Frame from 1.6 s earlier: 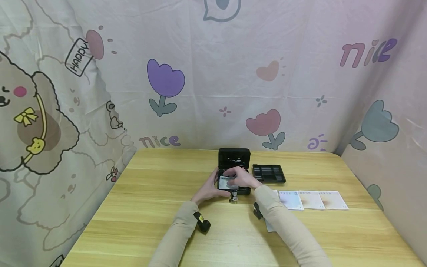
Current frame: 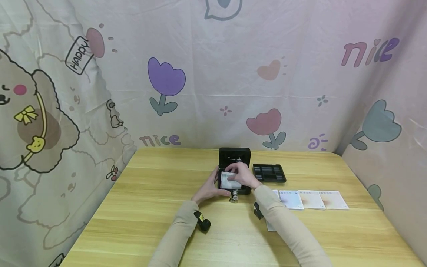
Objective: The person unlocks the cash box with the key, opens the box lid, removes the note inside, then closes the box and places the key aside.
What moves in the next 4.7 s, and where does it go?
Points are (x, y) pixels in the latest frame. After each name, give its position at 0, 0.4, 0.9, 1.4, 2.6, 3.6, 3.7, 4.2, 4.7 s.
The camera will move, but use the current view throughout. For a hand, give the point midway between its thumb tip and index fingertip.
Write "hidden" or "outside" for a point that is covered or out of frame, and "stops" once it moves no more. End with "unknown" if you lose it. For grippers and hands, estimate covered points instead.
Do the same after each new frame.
pale green banknote: (230, 180) (230, 180) (230, 180) (231, 180) (238, 179) (298, 211) (302, 214) (303, 218) (301, 220)
right hand: (223, 176) (223, 177) (223, 176) (224, 176) (231, 172) (289, 204) (292, 207) (294, 212) (293, 214)

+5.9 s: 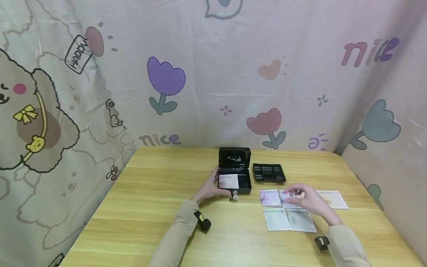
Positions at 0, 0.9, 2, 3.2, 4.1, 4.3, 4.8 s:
pink banknote: (228, 182) (228, 182) (229, 182) (229, 181) (230, 180) (232, 178) (238, 176)
right hand: (282, 199) (228, 179) (224, 181) (224, 178) (225, 174) (226, 172) (234, 168)

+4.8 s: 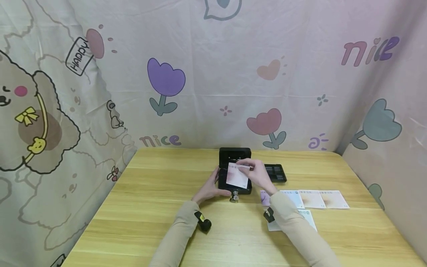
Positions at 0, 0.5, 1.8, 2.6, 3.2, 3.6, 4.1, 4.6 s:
pink banknote: (238, 176) (254, 183) (326, 212) (325, 219) (324, 220) (333, 223) stops
right hand: (234, 168) (251, 175) (325, 204) (322, 210) (321, 211) (322, 203) (310, 185) (285, 174)

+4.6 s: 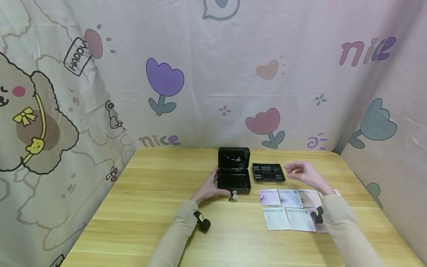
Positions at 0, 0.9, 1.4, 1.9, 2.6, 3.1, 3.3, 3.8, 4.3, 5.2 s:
black coin tray: (268, 172) (268, 172) (268, 173) (268, 173) (268, 173) (269, 172) (269, 172) (269, 172) (266, 174) (248, 177)
right hand: (284, 173) (267, 173) (265, 174) (265, 175) (265, 176) (266, 175) (266, 175) (266, 176) (263, 178) (246, 180)

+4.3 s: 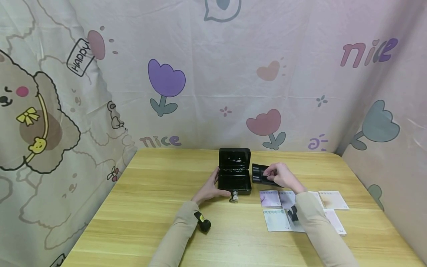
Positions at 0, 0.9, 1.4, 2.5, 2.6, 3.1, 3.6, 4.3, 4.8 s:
black coin tray: (267, 175) (249, 178) (239, 178) (234, 179) stops
right hand: (264, 179) (247, 181) (237, 180) (231, 181) (231, 181) (231, 182) (234, 171) (249, 157) (249, 158)

